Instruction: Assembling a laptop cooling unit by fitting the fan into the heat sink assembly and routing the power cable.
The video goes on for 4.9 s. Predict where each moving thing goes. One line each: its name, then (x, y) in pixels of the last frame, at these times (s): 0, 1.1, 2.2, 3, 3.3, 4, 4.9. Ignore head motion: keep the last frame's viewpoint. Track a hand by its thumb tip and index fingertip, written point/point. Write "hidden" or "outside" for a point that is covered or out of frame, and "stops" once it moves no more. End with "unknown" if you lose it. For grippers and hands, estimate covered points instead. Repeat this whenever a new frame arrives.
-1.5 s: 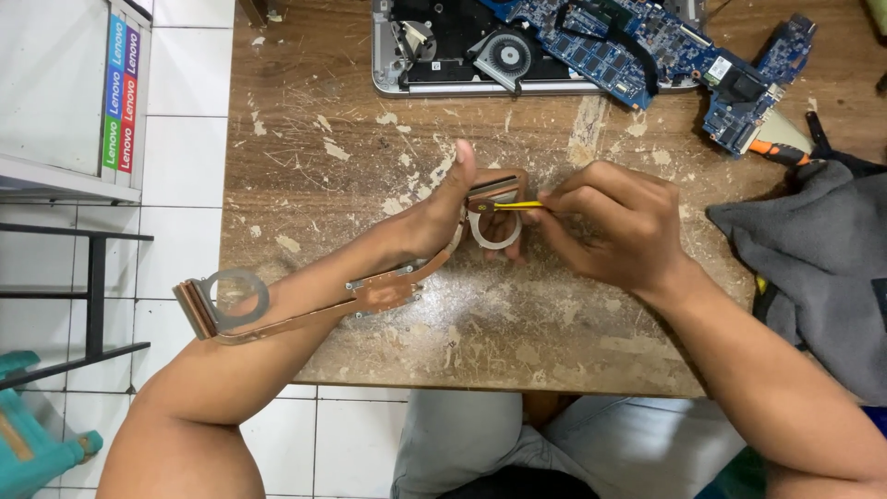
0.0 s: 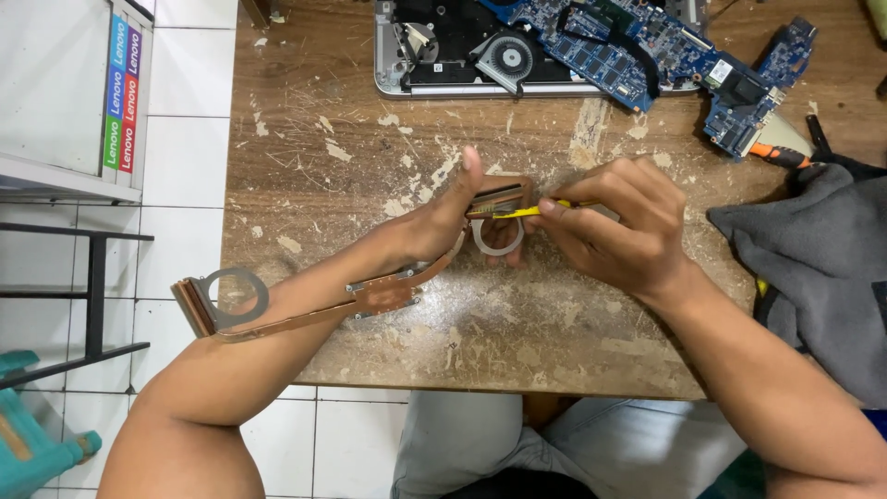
yellow toothbrush: (543, 209) (542, 223) (538, 236) (552, 209) (554, 210) (567, 207) (571, 198)
left hand: (458, 157)/(549, 221) (455, 153)/(541, 234) (449, 154)/(541, 230) (457, 146)/(537, 233) (457, 148)/(546, 228) (455, 146)/(537, 233) (477, 160)/(526, 244)
right hand: (542, 202)/(545, 213) (534, 221)/(542, 233) (530, 236)/(549, 249) (545, 209)/(561, 223) (548, 210)/(561, 222) (556, 211)/(576, 223) (562, 207)/(582, 204)

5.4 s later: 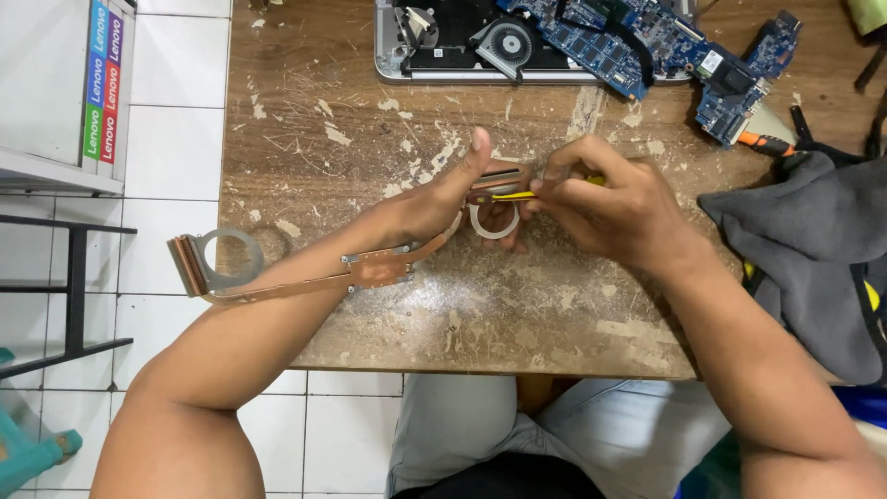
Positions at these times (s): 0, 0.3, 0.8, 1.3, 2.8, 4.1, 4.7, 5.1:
copper and black laptop heat sink: (378, 268) (379, 263) (377, 263) (377, 263) (383, 267) (396, 259) (458, 183) (463, 118)
yellow toothbrush: (541, 193) (536, 207) (558, 212) (572, 200) (576, 179) (578, 195) (674, 137) (664, 120)
left hand: (470, 127)/(535, 223) (458, 124)/(514, 160) (476, 118)/(527, 206) (484, 124)/(530, 220) (499, 141)/(529, 224) (498, 136)/(563, 204) (523, 158)/(537, 161) (466, 148)/(487, 101)
right hand: (540, 194)/(551, 202) (532, 213)/(546, 218) (561, 224)/(582, 225) (562, 207)/(578, 202) (565, 190)/(592, 184) (536, 189)/(530, 177) (638, 104)/(638, 95) (628, 107)/(633, 99)

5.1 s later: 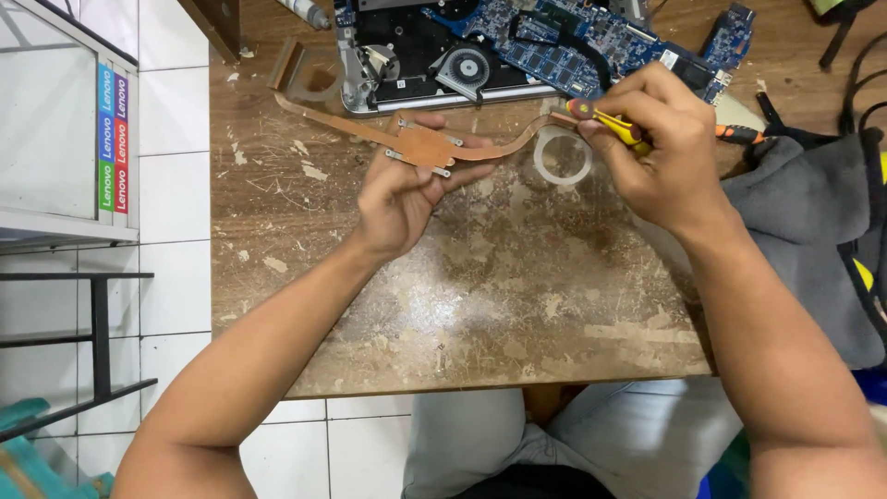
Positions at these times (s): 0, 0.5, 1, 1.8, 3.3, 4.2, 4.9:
copper and black laptop heat sink: (424, 147) (448, 218) (440, 260) (421, 289) (426, 265) stops
yellow toothbrush: (618, 128) (632, 148) (592, 162) (553, 202) (540, 169) (556, 178) (528, 187)
left hand: (431, 175)/(444, 129) (460, 162)/(480, 212) (487, 226)/(458, 270) (488, 213)/(503, 207) (477, 181)/(509, 150) (464, 178)/(497, 147) (473, 166)/(503, 154)
right hand: (582, 119)/(586, 111) (587, 138)/(585, 133) (550, 167)/(550, 128) (528, 209)/(495, 166) (541, 180)/(524, 166) (565, 191)/(550, 181) (532, 197)/(510, 190)

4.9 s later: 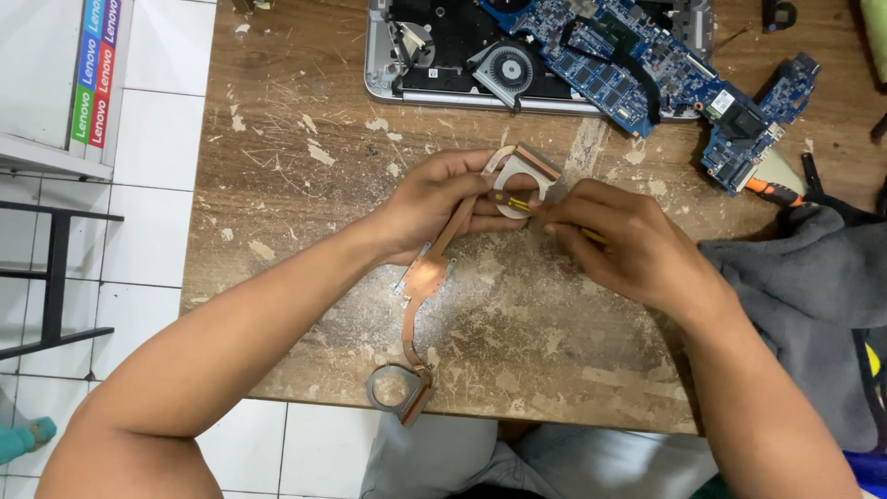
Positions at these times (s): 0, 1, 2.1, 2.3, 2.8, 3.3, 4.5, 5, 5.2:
yellow toothbrush: (552, 218) (561, 174) (557, 181) (561, 181) (571, 186) (567, 181) (589, 182) stops
left hand: (492, 180)/(527, 172) (496, 171)/(531, 173) (499, 175)/(529, 161) (494, 173)/(527, 161) stops
right hand: (554, 229)/(532, 216) (561, 197)/(561, 187) (567, 189)/(563, 199) (570, 186)/(563, 202) (581, 198)/(568, 200) (579, 193)/(574, 206) (589, 189)/(595, 198) (595, 192)/(601, 196) (593, 197)/(592, 199)

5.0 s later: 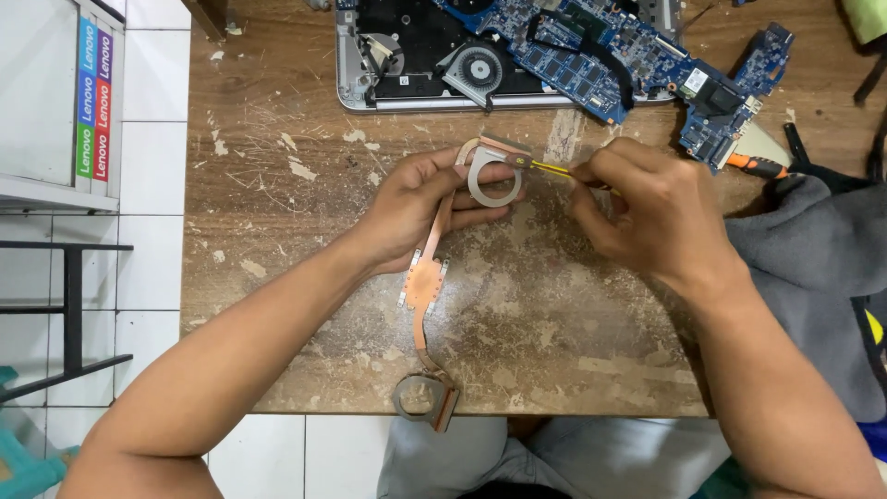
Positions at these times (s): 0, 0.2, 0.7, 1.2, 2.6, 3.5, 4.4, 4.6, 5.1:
copper and black laptop heat sink: (423, 283) (421, 285) (435, 304) (415, 293) (401, 308) (416, 347) (409, 354) (409, 354) (401, 345)
yellow toothbrush: (575, 175) (571, 176) (560, 184) (564, 178) (596, 201) (605, 184) (586, 190) (575, 205) (578, 184)
left hand: (465, 171)/(498, 152) (466, 174)/(500, 156) (483, 194)/(521, 175) (464, 182)/(500, 167) (490, 202)/(526, 222) (485, 217)/(576, 295) (481, 228)/(573, 306) (481, 225)/(573, 301) (463, 207)/(564, 287)
right hand: (575, 183)/(581, 186) (574, 188)/(573, 190) (563, 190)/(560, 194) (565, 190)/(564, 193) (550, 211)/(537, 192) (563, 192)/(551, 192) (586, 189)/(563, 216) (571, 205)/(561, 232) (578, 183)/(556, 210)

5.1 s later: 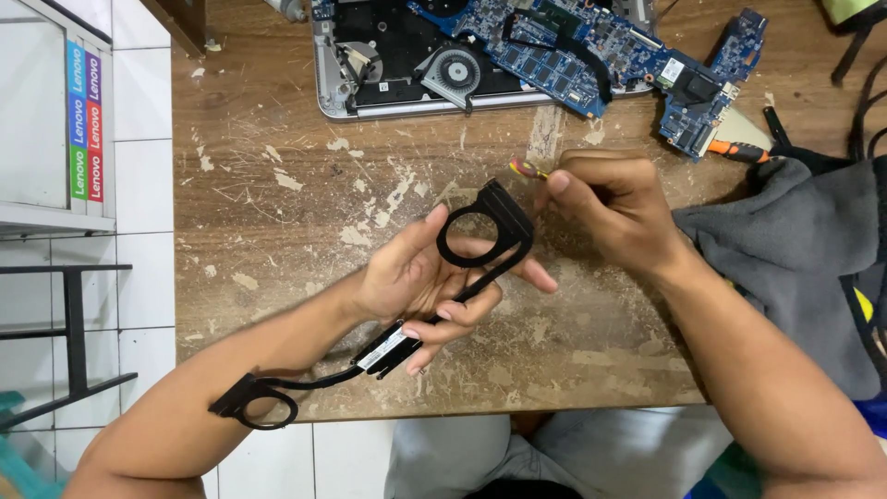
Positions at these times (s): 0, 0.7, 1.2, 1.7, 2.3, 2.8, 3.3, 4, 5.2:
copper and black laptop heat sink: (387, 348) (378, 343) (377, 338) (395, 332) (440, 321) (447, 315) (475, 288) (424, 163) (407, 230)
yellow toothbrush: (554, 180) (554, 186) (547, 193) (554, 189) (576, 166) (581, 157) (612, 136) (573, 160) (595, 158)
left hand: (440, 209)/(546, 282) (425, 191)/(536, 266) (416, 181)/(534, 252) (432, 185)/(542, 257) (486, 244)/(552, 252) (499, 277)/(550, 226) (499, 258)/(518, 289) (405, 147)/(436, 170) (481, 240)/(484, 181)
right hand: (553, 179)/(536, 207) (548, 184)/(572, 224) (540, 195)/(549, 228) (523, 206)/(537, 222) (547, 169)/(559, 199) (556, 161)/(563, 195) (591, 119)/(584, 152) (574, 141)/(536, 165) (555, 167)/(548, 174)

